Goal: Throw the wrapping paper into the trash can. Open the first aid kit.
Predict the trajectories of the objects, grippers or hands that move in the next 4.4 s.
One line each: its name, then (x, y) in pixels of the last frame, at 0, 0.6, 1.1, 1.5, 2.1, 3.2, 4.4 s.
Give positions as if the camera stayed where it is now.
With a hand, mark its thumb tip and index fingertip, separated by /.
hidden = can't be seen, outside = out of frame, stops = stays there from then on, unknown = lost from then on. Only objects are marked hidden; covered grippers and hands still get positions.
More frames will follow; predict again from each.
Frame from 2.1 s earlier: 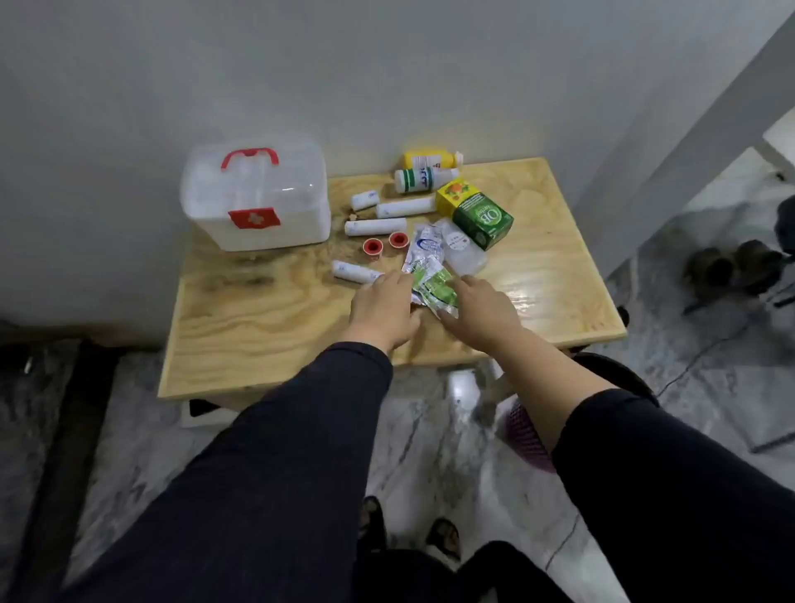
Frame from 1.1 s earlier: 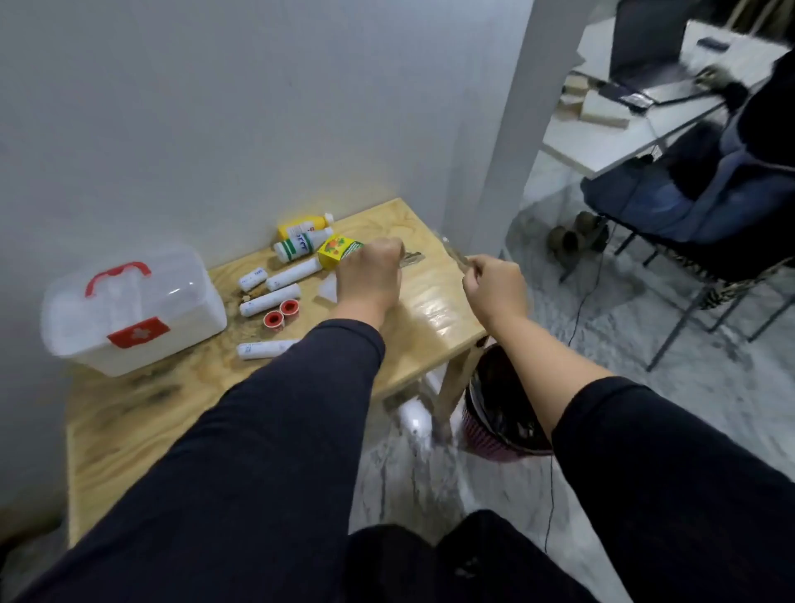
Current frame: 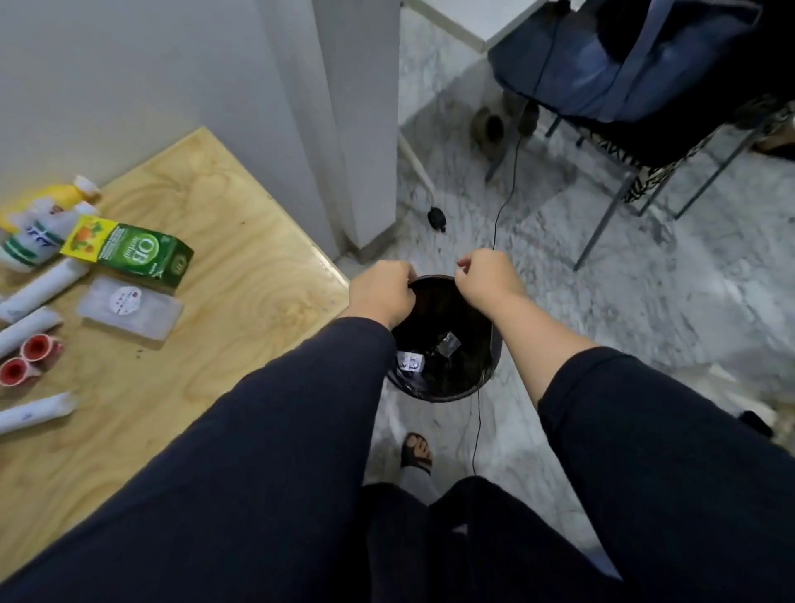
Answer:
left hand: (406, 284)/(414, 271) (36, 354)/(58, 325) outside outside outside outside outside
right hand: (462, 267)/(460, 265) (115, 321)/(128, 286) outside outside outside outside outside

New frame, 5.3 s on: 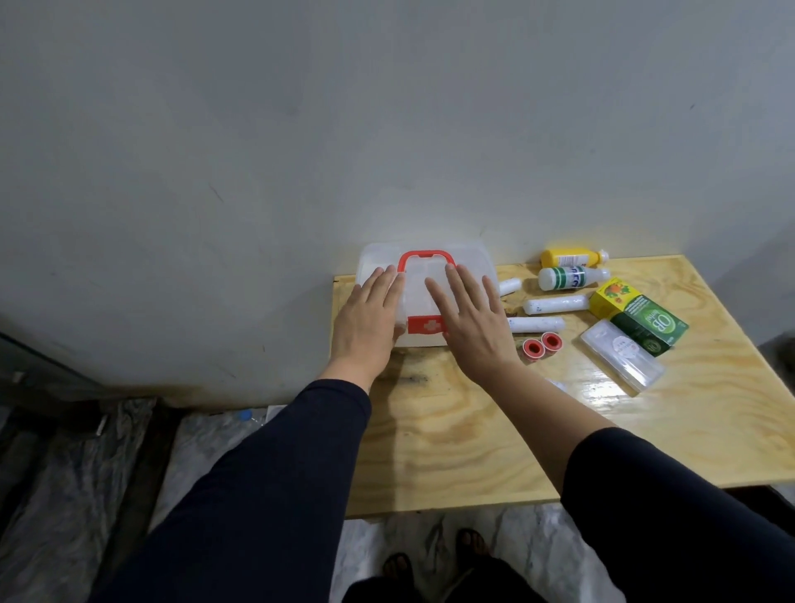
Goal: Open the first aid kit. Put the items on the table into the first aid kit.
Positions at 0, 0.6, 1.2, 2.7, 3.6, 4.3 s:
first aid kit with clear lid and red handle: (425, 279) (425, 277) (424, 275) (416, 203) stops
left hand: (396, 320)/(395, 263) (392, 309)/(408, 256) (399, 315)/(407, 259) (399, 219)/(379, 172) (408, 308)/(383, 279) (418, 311)/(397, 279)
right hand: (458, 329)/(438, 275) (433, 318)/(439, 328) (440, 321)/(444, 333) (461, 172)/(460, 158) (490, 213)/(507, 189) (654, 339)/(672, 316)

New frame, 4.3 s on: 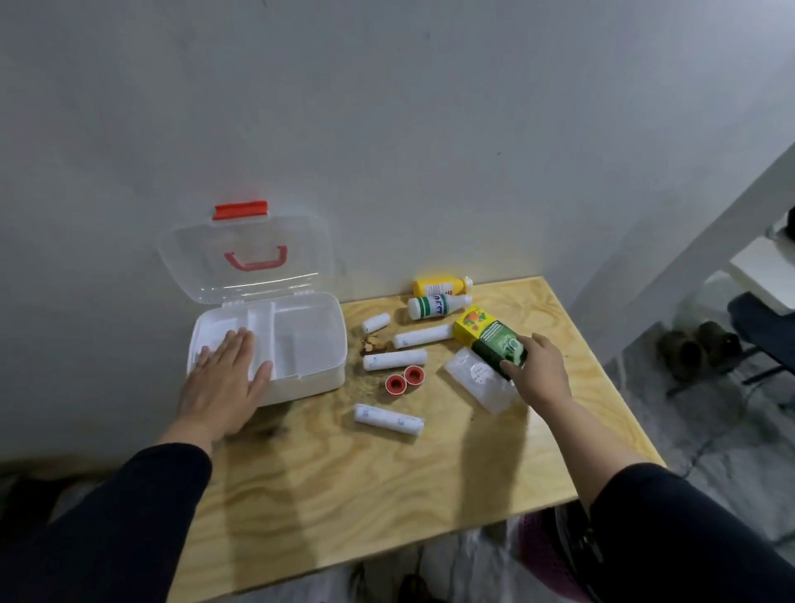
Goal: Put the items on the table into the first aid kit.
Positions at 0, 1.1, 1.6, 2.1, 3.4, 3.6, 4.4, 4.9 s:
green and yellow medicine box: (491, 339) (312, 304) (289, 336) (287, 339) stops
clear plastic case: (479, 379) (479, 379) (479, 379) (479, 379) (472, 357) (423, 314) (292, 324) (295, 328)
left hand: (264, 361)/(246, 327) (264, 365)/(224, 325) (259, 362)/(226, 325) (264, 363)/(230, 326) (260, 362)/(230, 336) (259, 362)/(231, 333) stops
right hand: (503, 363)/(520, 338) (332, 310)/(333, 268) (297, 347)/(299, 312) (293, 347)/(306, 307) (471, 388)/(494, 374) (424, 343)/(446, 308) (294, 340)/(295, 297) (289, 339)/(307, 313)

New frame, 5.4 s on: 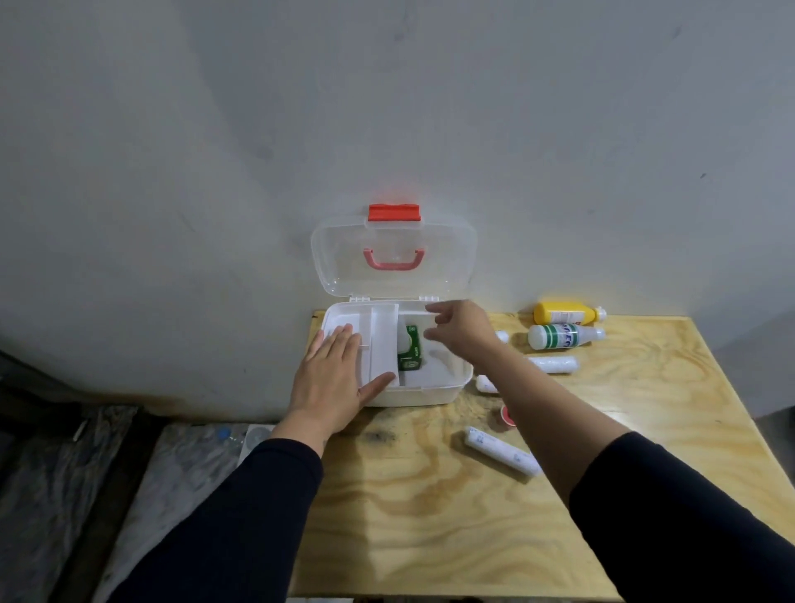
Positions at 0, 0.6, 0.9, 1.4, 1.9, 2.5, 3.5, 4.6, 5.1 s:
white bottle with green label: (564, 336) (559, 335) (555, 336) (563, 332) (470, 296) (433, 334) (434, 322) stops
yellow bottle with white cap: (566, 312) (566, 312) (566, 312) (566, 312) (566, 312) (566, 312) (562, 315) (452, 334) (431, 362)
left hand: (392, 370)/(356, 324) (385, 370)/(350, 339) (382, 372)/(349, 340) (387, 369)/(353, 334) (388, 369)/(352, 330) (391, 369)/(354, 324) (380, 370)/(349, 343) (388, 370)/(353, 331) (387, 370)/(354, 330)
right hand: (426, 333)/(431, 305) (588, 329)/(588, 350) (583, 327)/(587, 339) (573, 317)/(581, 303) (483, 280)/(492, 256) (433, 321)/(443, 296) (590, 304)/(590, 306) (458, 302)/(464, 291) (430, 348)/(437, 332)

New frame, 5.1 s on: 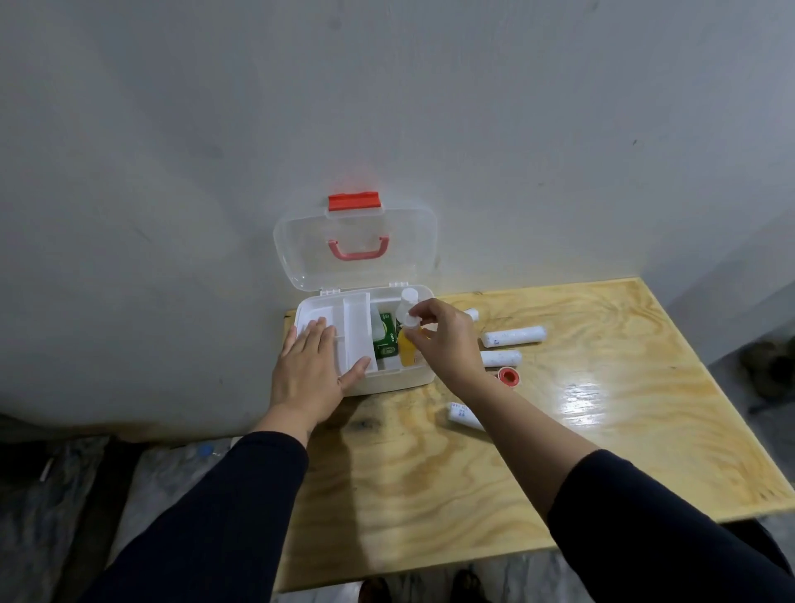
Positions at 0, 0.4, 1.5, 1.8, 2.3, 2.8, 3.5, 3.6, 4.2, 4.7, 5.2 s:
long white bandage roll: (514, 336) (514, 336) (477, 273) (464, 252) (367, 312) (382, 339) stops
long white bandage roll: (499, 358) (499, 358) (464, 339) (481, 266) (383, 324) (385, 348) stops
long white bandage roll: (467, 416) (467, 416) (467, 416) (467, 416) (467, 416) (467, 416) (464, 417) (466, 418) (456, 335) (454, 334) (395, 273)
short white bandage roll: (471, 315) (471, 315) (471, 315) (471, 315) (471, 315) (471, 315) (471, 315) (471, 315) (471, 315) (445, 298) (410, 277)
left hand: (367, 355)/(330, 322) (367, 355)/(328, 322) (367, 353)/(328, 320) (367, 352)/(330, 323) (368, 356)/(327, 325) (368, 358)/(329, 315) (366, 358)/(328, 320) (366, 357)/(328, 320) (366, 356)/(328, 318) (367, 355)/(328, 314) (365, 375)/(302, 314)
right hand: (406, 330)/(412, 313) (509, 315)/(491, 310) (461, 343)/(450, 320) (452, 258)/(451, 238) (360, 321)/(361, 301) (373, 349)/(378, 323) (456, 415)/(455, 400) (459, 420)/(456, 407) (465, 331)/(450, 324) (460, 334)/(453, 329) (388, 275)/(389, 267)

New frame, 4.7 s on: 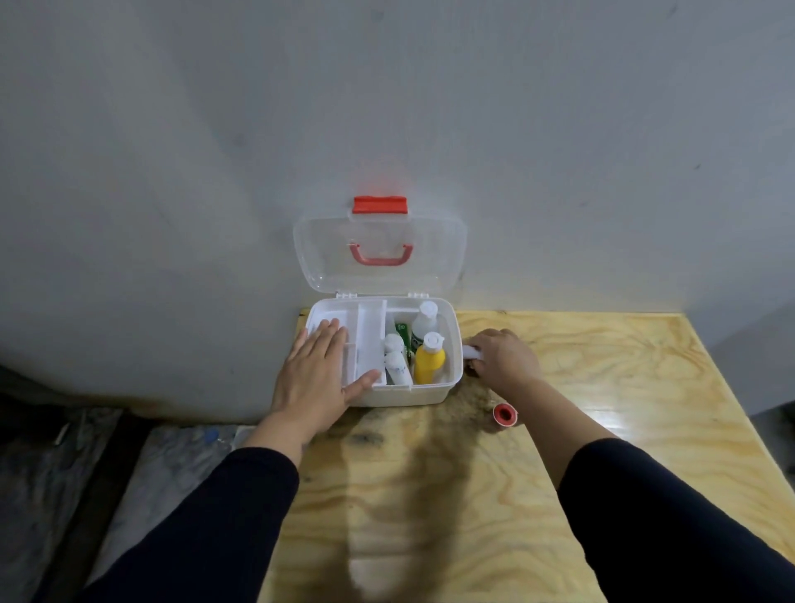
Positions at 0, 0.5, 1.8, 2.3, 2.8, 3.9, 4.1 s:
long white bandage roll: (472, 353) (412, 289) (367, 336) stops
short white bandage roll: (459, 319) (430, 293) (328, 363) stops
red tape roll: (504, 415) (504, 415) (504, 415) (504, 415) (505, 414) (508, 388) (484, 339)
left hand: (377, 369)/(342, 319) (373, 389)/(315, 316) (366, 385)/(312, 318) (368, 388)/(308, 319) stops
right hand: (478, 355)/(472, 348) (408, 288)/(410, 279) (378, 295)/(385, 287) (524, 401)/(510, 389) (496, 413)/(507, 408) (487, 396)/(502, 374) (463, 350)/(477, 325)

